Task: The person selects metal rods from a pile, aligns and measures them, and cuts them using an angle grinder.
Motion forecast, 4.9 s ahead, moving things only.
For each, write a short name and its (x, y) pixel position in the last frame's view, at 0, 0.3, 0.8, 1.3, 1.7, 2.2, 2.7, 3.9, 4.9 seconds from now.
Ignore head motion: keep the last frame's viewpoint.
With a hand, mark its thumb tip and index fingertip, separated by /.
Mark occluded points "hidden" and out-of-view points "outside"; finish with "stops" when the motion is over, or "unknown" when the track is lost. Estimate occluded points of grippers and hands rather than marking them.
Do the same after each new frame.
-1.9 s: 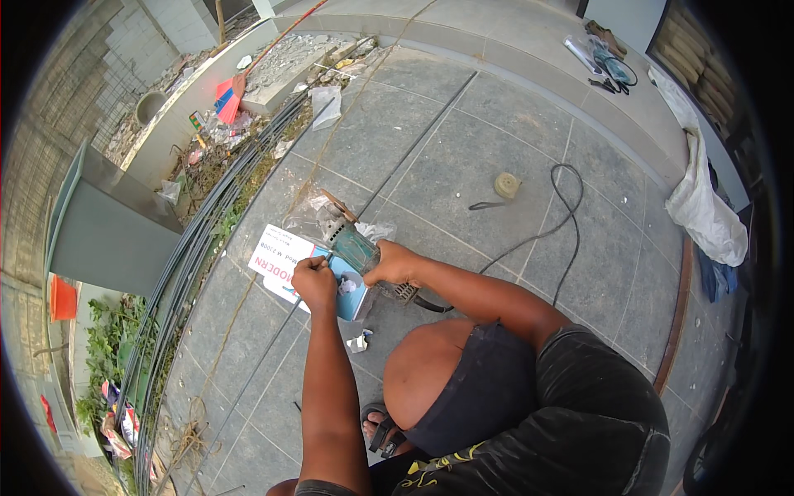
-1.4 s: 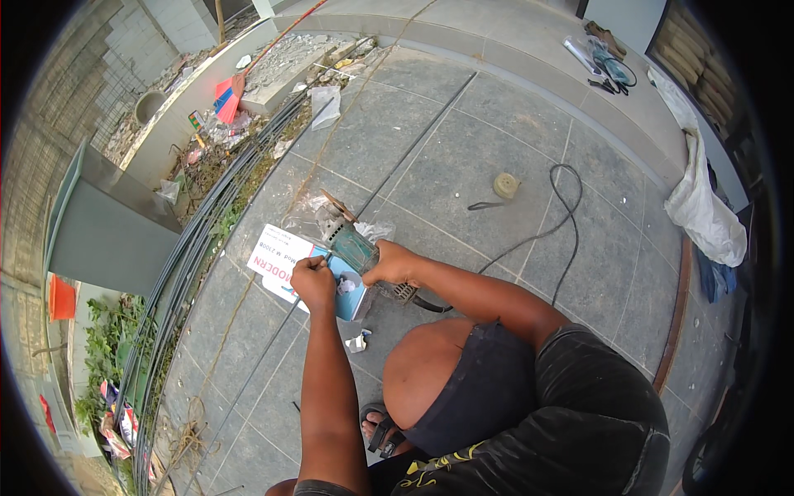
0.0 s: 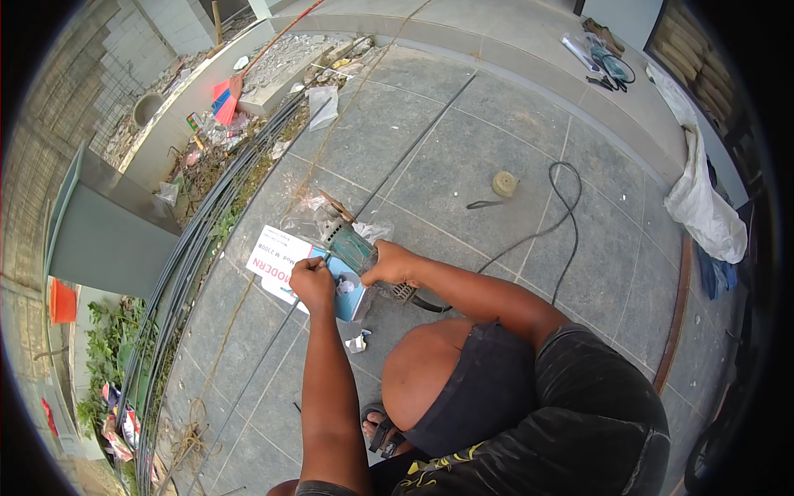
teal angle grinder: hidden (352, 249) (373, 219) (470, 192) (461, 208) (457, 218) (477, 213) (501, 214) (489, 208)
long steel rod: (270, 345) (270, 346) (268, 347) (267, 330) (287, 268) (287, 268) (287, 268) (248, 353) (208, 353)
short steel rod: (416, 144) (413, 147) (415, 146) (418, 145) (421, 138) (421, 138) (421, 138) (427, 129) (424, 85)
left hand: (319, 264)/(317, 259) (318, 265)/(316, 259) (319, 265)/(318, 260) (324, 258)/(314, 251) (440, 223)/(425, 202) (432, 221)/(426, 213) (434, 235)/(428, 233) (314, 281)/(309, 283) (254, 280)/(250, 287)

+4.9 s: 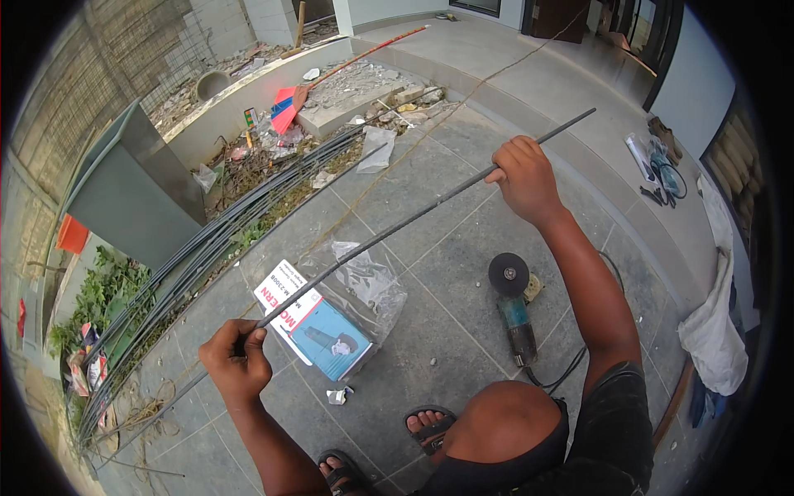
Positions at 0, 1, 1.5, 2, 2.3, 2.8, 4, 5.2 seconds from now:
long steel rod: (196, 379) (186, 344) (219, 376) stops
short steel rod: (481, 175) (478, 98) (504, 157) (298, 372) (279, 475) outside (299, 494) (295, 489)
short steel rod: (275, 443) (275, 443) (275, 443) (275, 443) (275, 443) (275, 443) outside (277, 494)
left hand: (257, 325)/(252, 330) (240, 286)/(237, 289) (309, 306)/(308, 306) (156, 495)/(151, 495) outside outside outside outside
right hand: (483, 176)/(502, 166) (508, 77)/(520, 64) (509, 166)/(511, 160) (288, 366)/(266, 369) outside outside outside outside

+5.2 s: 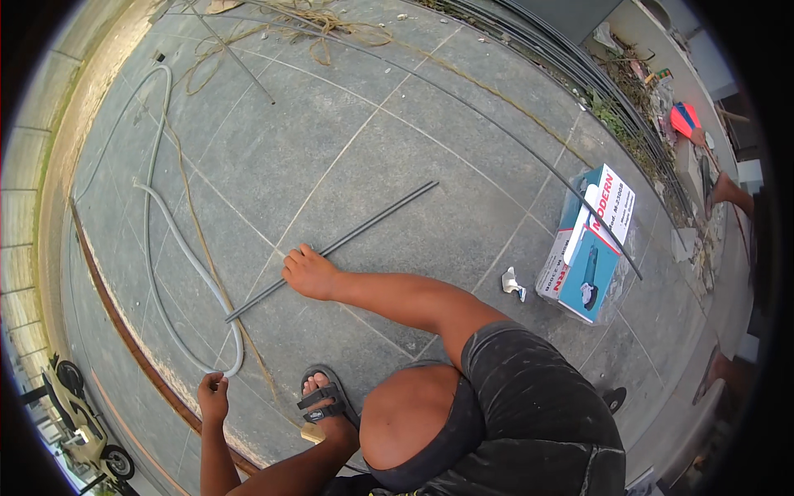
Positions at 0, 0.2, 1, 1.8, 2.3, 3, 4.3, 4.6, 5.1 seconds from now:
long steel rod: (478, 114) (478, 114) (478, 114) (478, 114) (478, 114) (478, 114) (467, 105) (469, 104) (492, 126)
short steel rod: (333, 249) (337, 247) (390, 279) (727, 277) (634, 360) (693, 236) (581, 208) stops
short steel rod: (331, 246) (337, 244) (384, 266) (735, 285) (638, 360) (625, 362) stops
left hand: (224, 380)/(221, 376) (223, 373)/(220, 369) (234, 348)/(230, 341) (237, 294)/(232, 283) (227, 257)/(223, 238) (375, 179)/(381, 155) (503, 135)/(506, 135) (508, 138)/(511, 140) (499, 134)/(496, 137)
right hand: (297, 275)/(298, 272) (298, 277)/(299, 273) (341, 282)/(340, 280) (720, 304)/(724, 294) (633, 360)/(634, 357) (690, 269)/(696, 254) (557, 189)/(555, 187) (558, 192)/(557, 192) (553, 189)/(552, 187)

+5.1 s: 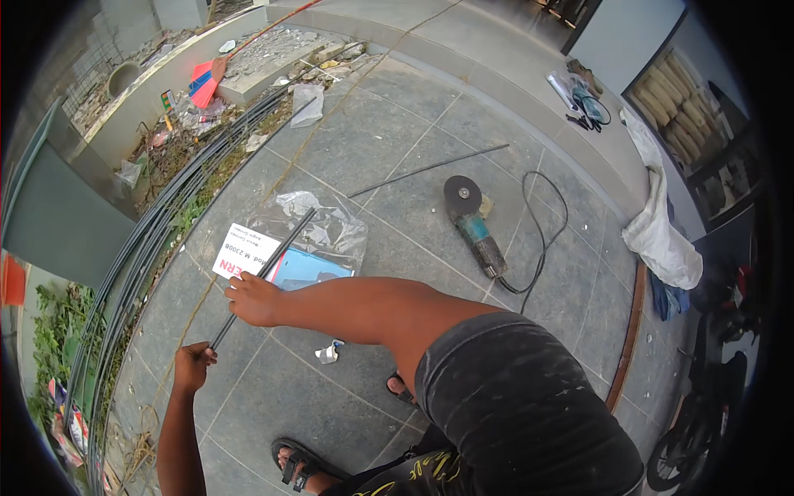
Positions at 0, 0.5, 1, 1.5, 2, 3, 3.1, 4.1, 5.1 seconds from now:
long steel rod: (205, 357) (206, 350) (203, 356) (186, 400) (187, 394) (174, 407) (173, 406) (183, 408) (193, 376)
short steel rod: (258, 278) (264, 271) (252, 284) (236, 318) (238, 315) (233, 305) (234, 305) (241, 311) (259, 283)
left hand: (210, 350)/(213, 350) (207, 340)/(212, 350) (210, 344)/(212, 354) (234, 323)/(236, 336) (238, 316)/(239, 325) (238, 303)/(236, 313) (238, 304)/(236, 314) (253, 302)/(252, 312) (225, 319)/(216, 324)
right hand: (245, 310)/(245, 308) (238, 313)/(240, 309) (240, 317)/(242, 314) (243, 321)/(228, 314) (239, 316)/(231, 309) (241, 291)/(243, 285) (243, 292)/(244, 286) (259, 309)/(245, 299) (253, 316)/(243, 307)

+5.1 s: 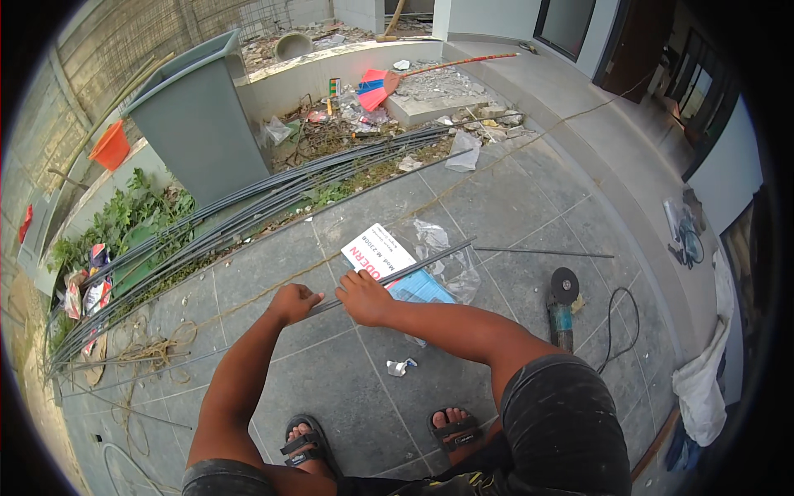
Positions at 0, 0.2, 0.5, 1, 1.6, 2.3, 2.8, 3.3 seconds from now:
long steel rod: (267, 326) (240, 343) (240, 343) (240, 343) (240, 343) hidden hidden hidden
short steel rod: (378, 283) (372, 283) (361, 287) (361, 287) hidden hidden hidden hidden
left hand: (323, 297)/(310, 297) (312, 276)/(301, 264) (296, 271)/(278, 254) (224, 375)/(209, 348) unknown
right hand: (349, 307)/(345, 295) (336, 312)/(337, 293) (316, 268)/(327, 248) (426, 279)/(435, 258) (566, 218)/(559, 206) outside (170, 391)/(174, 371) (122, 488)/(125, 458)

